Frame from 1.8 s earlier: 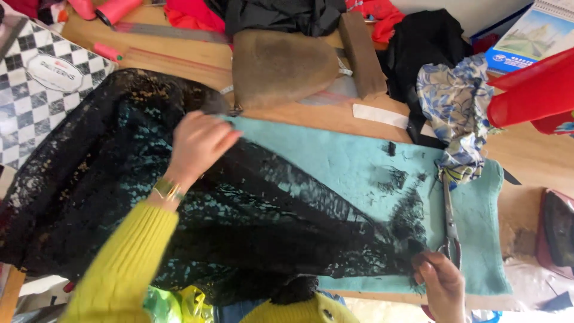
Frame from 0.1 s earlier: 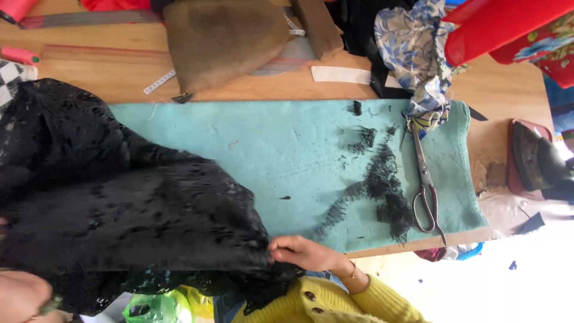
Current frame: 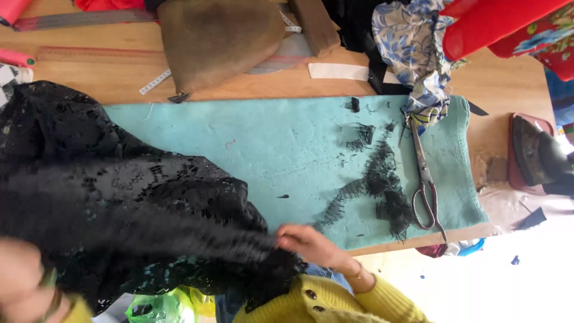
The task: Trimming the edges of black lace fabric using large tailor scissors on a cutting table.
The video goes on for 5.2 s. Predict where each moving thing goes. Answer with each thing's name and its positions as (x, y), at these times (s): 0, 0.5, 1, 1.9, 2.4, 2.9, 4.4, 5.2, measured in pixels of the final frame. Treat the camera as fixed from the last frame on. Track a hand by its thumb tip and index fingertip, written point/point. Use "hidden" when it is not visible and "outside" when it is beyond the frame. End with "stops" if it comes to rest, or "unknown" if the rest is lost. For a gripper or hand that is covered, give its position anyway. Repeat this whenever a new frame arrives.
black lace fabric: (121, 206) (178, 173) (182, 172) (191, 169) (195, 167) (193, 168) stops
large tailor scissors: (424, 179) (424, 179) (424, 179) (425, 187) (389, 236) (389, 231) (388, 228) (392, 217)
left hand: (85, 251)/(71, 249) (242, 59)/(241, 57) (323, 198)/(319, 167) (327, 206)/(331, 192) (321, 201)/(335, 189) (323, 199)/(334, 188) (327, 199)/(333, 191) (327, 198)/(332, 193)
right hand: (281, 242)/(279, 244) (361, 196)/(364, 190) (387, 200)/(391, 185) (421, 217)/(435, 194) (411, 256)/(394, 236) (398, 247)/(389, 228) (392, 242)/(388, 228) (381, 227)/(381, 213)

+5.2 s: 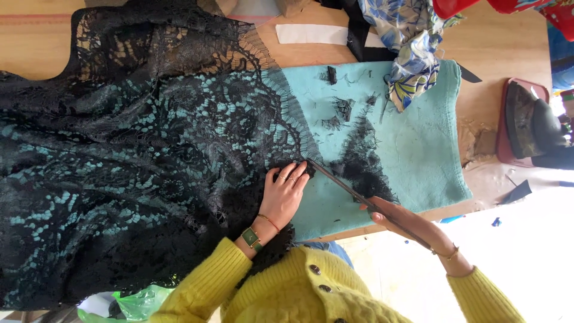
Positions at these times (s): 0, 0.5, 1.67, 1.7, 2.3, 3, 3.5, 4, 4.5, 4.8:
black lace fabric: (143, 161) (146, 163) (145, 163) (144, 163) (133, 150) (127, 145) stops
large tailor scissors: (368, 204) (360, 202) (338, 218) (334, 219) (302, 214) (298, 210) (298, 210) (300, 205) (309, 205) (309, 204)
left hand: (300, 183)/(306, 177) (299, 181)/(302, 180) (287, 178)/(290, 179) (286, 178)/(290, 178) (276, 171)/(275, 171) (273, 170)/(272, 165) stops
right hand: (355, 215)/(359, 197) (362, 215)/(359, 199) (346, 228)/(326, 230) (343, 228)/(323, 230) (307, 217)/(289, 222) (304, 210)/(283, 218) (305, 209)/(284, 218) (311, 195)/(298, 227) (318, 199)/(307, 223) (320, 191)/(312, 226)

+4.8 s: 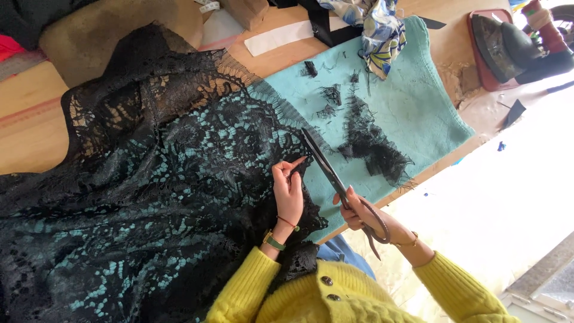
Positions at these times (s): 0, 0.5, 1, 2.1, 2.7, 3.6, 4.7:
large tailor scissors: (341, 191) (345, 189) (355, 178) (363, 157) (357, 164) (362, 158) (362, 147)
right hand: (347, 176)/(350, 210) (347, 180)/(351, 204) (360, 174)/(366, 196) (364, 148)/(376, 172) (363, 158)/(369, 180) (366, 156)/(370, 174) (364, 141)/(375, 162)

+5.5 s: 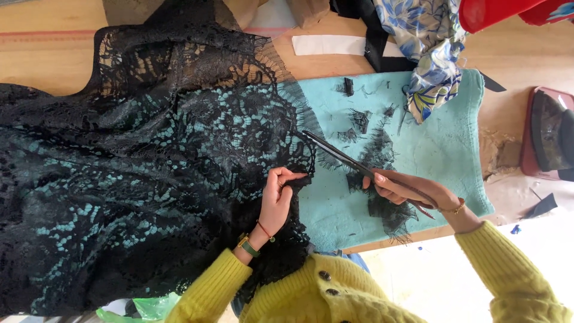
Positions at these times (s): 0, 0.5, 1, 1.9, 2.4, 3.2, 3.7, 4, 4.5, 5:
black lace fabric: (157, 161) (157, 162) (158, 161) (157, 163) (156, 171) (172, 183) (167, 189) (166, 186) (163, 176) (167, 173)
large tailor scissors: (368, 172) (369, 168) (368, 169) (367, 179) (371, 173) (388, 213) (354, 265) (337, 269) (322, 254) (318, 251)
left hand: (288, 189)/(291, 179) (287, 188)/(291, 180) (287, 189)/(291, 179) (271, 164)/(271, 156) (292, 199)/(297, 181) (319, 231)/(319, 216) (317, 214)/(313, 213) (308, 214)/(311, 205) (307, 213)/(306, 210) (308, 213)/(307, 208)
right hand: (369, 172)/(381, 191) (374, 171)/(373, 187) (372, 170)/(371, 186) (373, 191)/(365, 202) (369, 191)/(378, 184) (374, 231)/(392, 221) (359, 283)/(342, 273) (346, 285)/(323, 276) (325, 262)/(309, 257) (327, 259)/(305, 257)

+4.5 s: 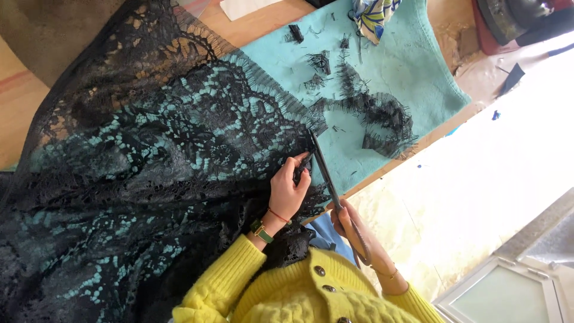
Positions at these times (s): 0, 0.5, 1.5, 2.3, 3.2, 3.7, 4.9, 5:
large tailor scissors: (336, 201) (332, 200) (338, 196) (341, 189) (349, 183) (366, 156) (379, 139) (378, 139)
right hand: (341, 206)/(326, 210) (342, 202)/(321, 210) (344, 197)/(330, 207) (350, 186)/(333, 201) (362, 181)/(348, 198) (372, 156)/(371, 173) (384, 141)/(387, 155) (384, 141)/(388, 155)

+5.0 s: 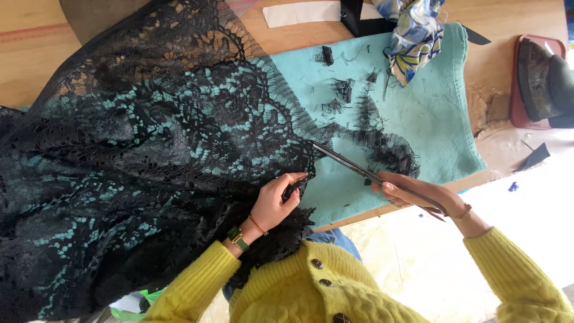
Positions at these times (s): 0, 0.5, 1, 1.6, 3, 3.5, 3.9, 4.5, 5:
black lace fabric: (152, 166) (151, 165) (151, 165) (151, 166) (151, 168) (150, 165) (145, 166) (134, 164) (132, 155)
large tailor scissors: (375, 179) (370, 182) (367, 178) (369, 175) (370, 167) (360, 174) (355, 185) (335, 191) (312, 194)
left hand: (298, 189)/(297, 187) (298, 190)/(298, 187) (298, 189)/(297, 187) (297, 189)/(297, 188) (296, 190)/(295, 189) (285, 186)/(282, 182) (273, 177)/(277, 170) (280, 170)/(277, 174) (276, 168)/(273, 174)
right hand: (379, 182)/(380, 197) (377, 184)/(374, 201) (372, 180)/(372, 196) (372, 176)/(374, 192) (365, 171)/(361, 175) (366, 175)/(360, 190) (369, 179)/(357, 203) (343, 192)/(331, 207) (314, 197)/(307, 209)

